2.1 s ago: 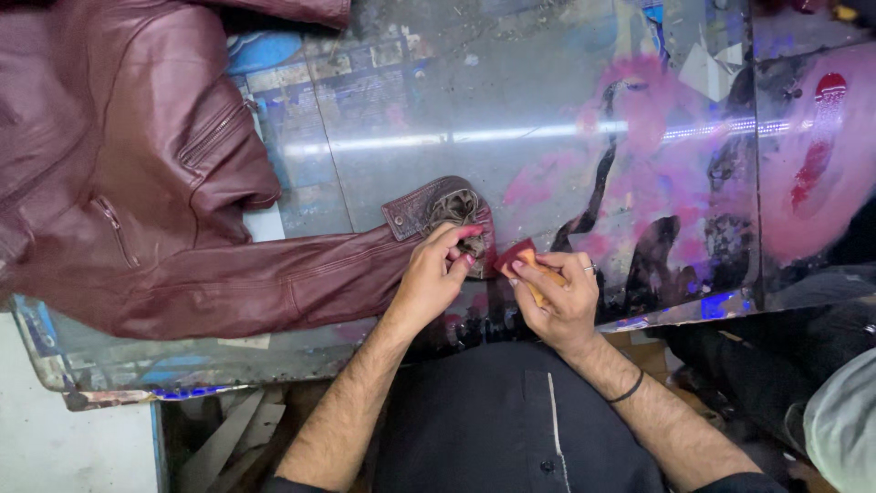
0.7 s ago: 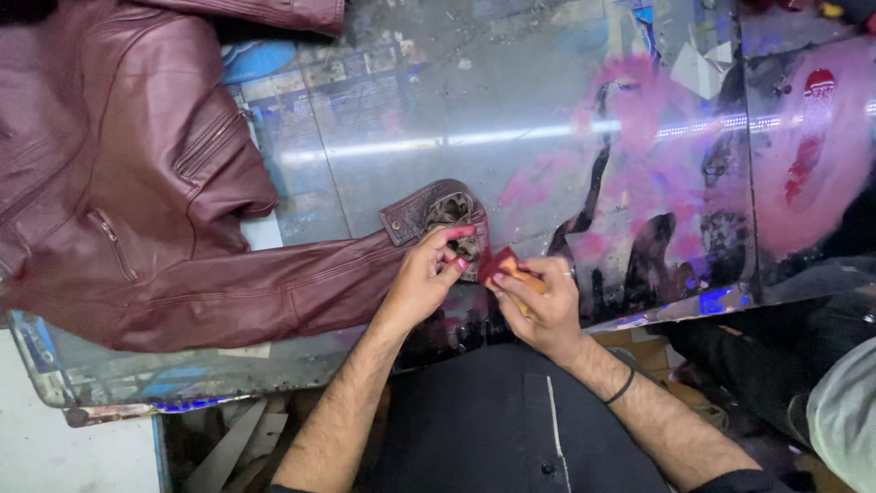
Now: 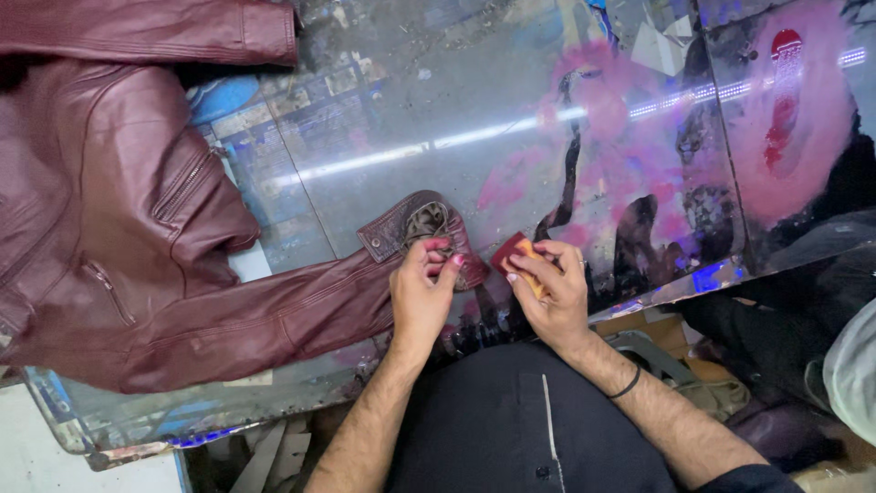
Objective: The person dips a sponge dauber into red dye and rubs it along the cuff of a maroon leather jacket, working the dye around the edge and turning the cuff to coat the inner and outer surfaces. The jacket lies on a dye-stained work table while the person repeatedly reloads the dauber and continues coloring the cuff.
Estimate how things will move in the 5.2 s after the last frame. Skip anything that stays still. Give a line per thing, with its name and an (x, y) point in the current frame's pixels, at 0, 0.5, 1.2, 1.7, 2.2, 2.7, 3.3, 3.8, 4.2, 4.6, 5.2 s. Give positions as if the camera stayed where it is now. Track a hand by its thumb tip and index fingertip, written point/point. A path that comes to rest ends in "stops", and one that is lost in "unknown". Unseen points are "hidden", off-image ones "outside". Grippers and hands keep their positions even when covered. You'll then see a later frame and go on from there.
red-stained orange sponge dauber: (519, 259) (499, 275) (486, 284) (490, 269) (472, 256) (457, 251) (485, 270) (470, 235) (490, 272) (471, 250) (505, 216)
left hand: (457, 260)/(445, 246) (427, 283)/(414, 270) (427, 281)/(413, 280) (433, 283)/(417, 280) (434, 282)/(417, 278) (437, 282)/(418, 275) (444, 282)/(424, 271) (450, 280)/(427, 270) (444, 282)/(420, 274) (433, 287)/(408, 276) (463, 291)/(440, 266)
right hand: (514, 276)/(520, 259) (494, 295)/(496, 284) (497, 302)/(486, 293) (496, 291)/(482, 281) (474, 277)/(467, 263) (459, 269)/(453, 254) (486, 296)/(472, 281) (470, 259)/(459, 242) (493, 294)/(479, 278) (468, 274)/(462, 257) (526, 207)/(511, 185)

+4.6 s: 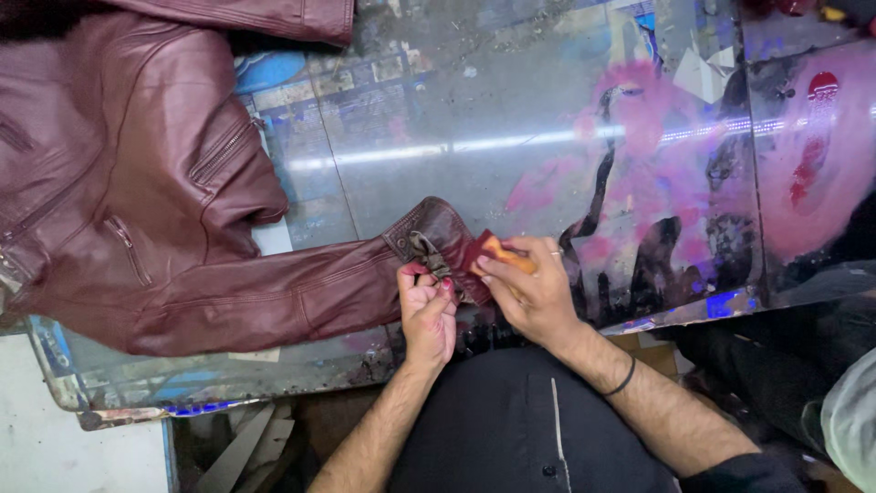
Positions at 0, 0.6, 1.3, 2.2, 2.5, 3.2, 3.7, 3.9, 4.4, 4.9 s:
maroon leather jacket: (170, 208) (175, 206) (175, 214) (164, 224) (168, 228) (146, 234) (166, 220) (163, 217) (167, 218) (157, 225)
red-stained orange sponge dauber: (494, 252) (530, 223) (539, 267) (532, 273) (540, 275) (533, 296) (542, 179) (525, 181) (511, 195) (516, 223)
left hand: (448, 285)/(424, 271) (479, 292)/(459, 265) (459, 288)/(465, 286) (406, 223)/(385, 210) (442, 279)/(454, 294) (451, 248)/(423, 241) (449, 220)/(442, 204) (466, 219)/(438, 192) (442, 225)/(430, 227) (439, 216)/(425, 198)
right hand: (488, 275)/(485, 257) (552, 216)/(539, 193) (579, 256)/(552, 239) (559, 250)/(532, 238) (570, 259)/(543, 242) (561, 271)/(534, 255) (573, 166)/(532, 149) (557, 160)/(513, 144) (542, 176)/(511, 165) (544, 202)/(524, 178)

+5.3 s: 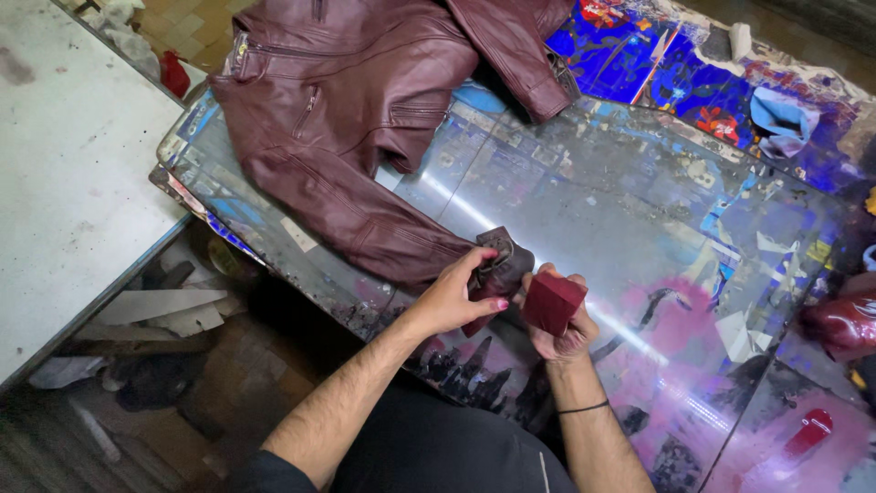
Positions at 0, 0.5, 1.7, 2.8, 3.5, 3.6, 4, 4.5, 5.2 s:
maroon leather jacket: (353, 126) (354, 129) (354, 137) (345, 139) (354, 152) stops
red-stained orange sponge dauber: (553, 303) (512, 334) (745, 438) (740, 473) stops
left hand: (504, 304)/(496, 253) (457, 312)/(440, 317) (472, 343)/(467, 323) (438, 306)/(429, 298) (463, 340)/(474, 325) (477, 346)/(487, 332) (476, 358)/(489, 344) (459, 346)/(480, 326) (456, 349)/(447, 326)
right hand: (577, 310)/(569, 285) (533, 338)/(522, 315) (720, 435)/(771, 446) (478, 281)/(474, 237) (519, 293)/(518, 250) (521, 293)/(519, 251) (513, 304)/(509, 259) (521, 312)/(518, 272) (464, 279)/(466, 254)

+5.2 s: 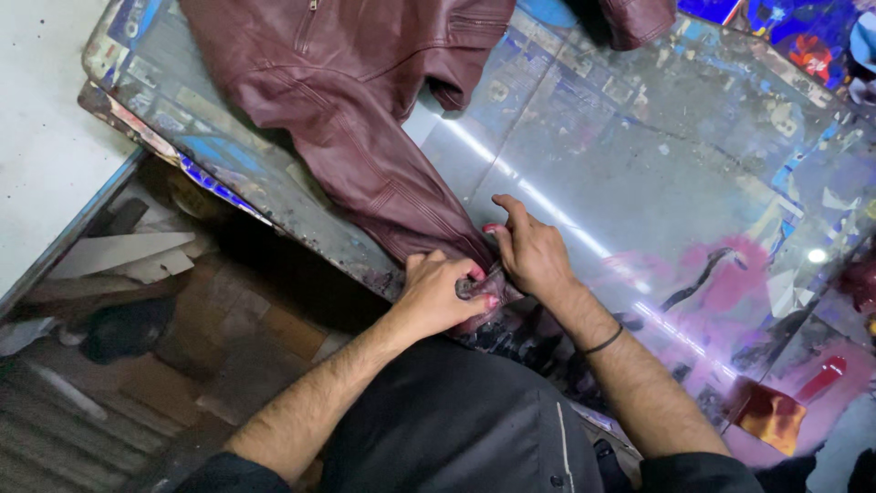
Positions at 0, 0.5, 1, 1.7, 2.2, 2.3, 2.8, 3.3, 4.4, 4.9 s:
maroon leather jacket: (363, 66) (361, 55) (367, 43) (390, 24) (376, 24) (382, 28) (386, 30) (390, 35) (389, 203) (391, 211)
red-stained orange sponge dauber: (768, 416) (768, 416) (768, 416) (768, 416) (768, 416) (768, 416) (768, 416) (768, 416) (764, 419) (841, 385)
left hand: (492, 305)/(477, 279) (472, 311)/(463, 289) (462, 306)/(450, 287) (491, 278)/(489, 244) (487, 276)/(479, 269) (491, 271)/(484, 263) (488, 265)/(482, 261) (485, 259)/(482, 263) (454, 261)/(446, 263) (452, 265)/(448, 269)
right hand: (498, 228)/(501, 199) (540, 257)/(527, 222) (536, 257)/(503, 235) (515, 230)/(511, 202) (523, 290)/(546, 266) (506, 297)/(541, 256) (491, 311)/(533, 249) (489, 311)/(545, 241) (747, 420)/(775, 418) (839, 390)/(862, 384)

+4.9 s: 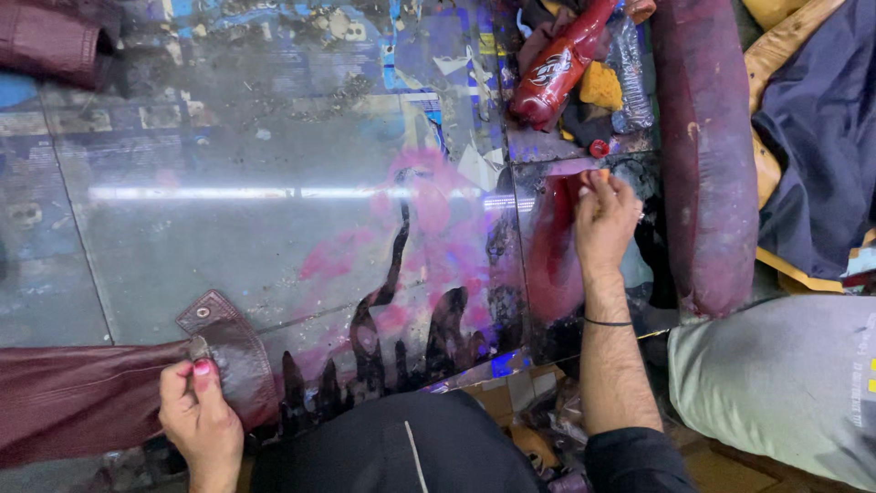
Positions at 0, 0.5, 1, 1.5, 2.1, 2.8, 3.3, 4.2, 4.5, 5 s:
maroon leather jacket: (62, 390) (52, 388) outside outside outside outside outside outside outside outside
red-stained orange sponge dauber: (575, 192) (566, 243) (552, 271) (350, 343) (232, 328) (238, 423) (252, 340) (222, 352) (273, 324) (217, 340)
left hand: (203, 367)/(208, 371) (204, 356)/(213, 358) (219, 340)/(232, 342) (229, 351)/(237, 358) (214, 356)/(229, 362) (205, 350)/(215, 352) (215, 329)/(229, 341) (197, 325)/(211, 325) (200, 331)/(214, 336) (206, 340)/(226, 341)
right hand: (583, 193)/(591, 176) (567, 249)/(566, 236) (567, 263)/(568, 254) (376, 356)/(371, 333) (267, 341)/(249, 329) (291, 422)/(260, 428) (291, 345)/(258, 344) (266, 360)/(238, 363) (302, 340)/(285, 329) (252, 345)/(231, 333)

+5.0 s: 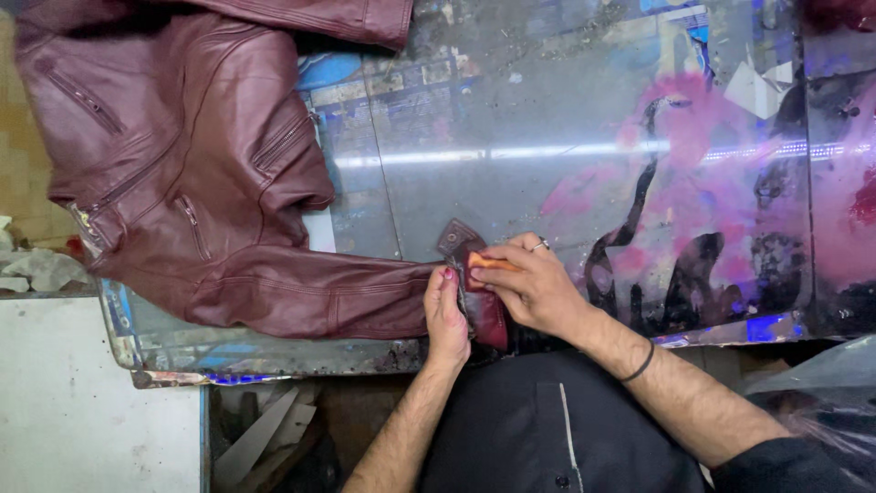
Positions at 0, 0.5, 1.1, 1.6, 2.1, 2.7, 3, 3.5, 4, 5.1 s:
red-stained orange sponge dauber: (479, 264) (483, 261) (480, 249) (485, 252) (502, 257) (566, 266) (583, 293) (582, 287) (589, 291) (518, 257)
left hand: (450, 272)/(464, 274) (455, 267)/(469, 270) (461, 264)/(477, 265) (461, 268)/(479, 270) (456, 266)/(472, 274) (500, 287)/(486, 266) (498, 282)/(491, 278) (491, 250)/(485, 251) (524, 282)/(507, 249) (502, 237)/(508, 247)
right hand: (494, 276)/(482, 262) (495, 277)/(480, 264) (497, 261)/(479, 252) (500, 276)/(481, 265) (510, 281)/(500, 267) (572, 281)/(574, 259) (610, 296)/(600, 267) (605, 294)/(595, 262) (620, 299)/(604, 272) (523, 269)/(512, 263)

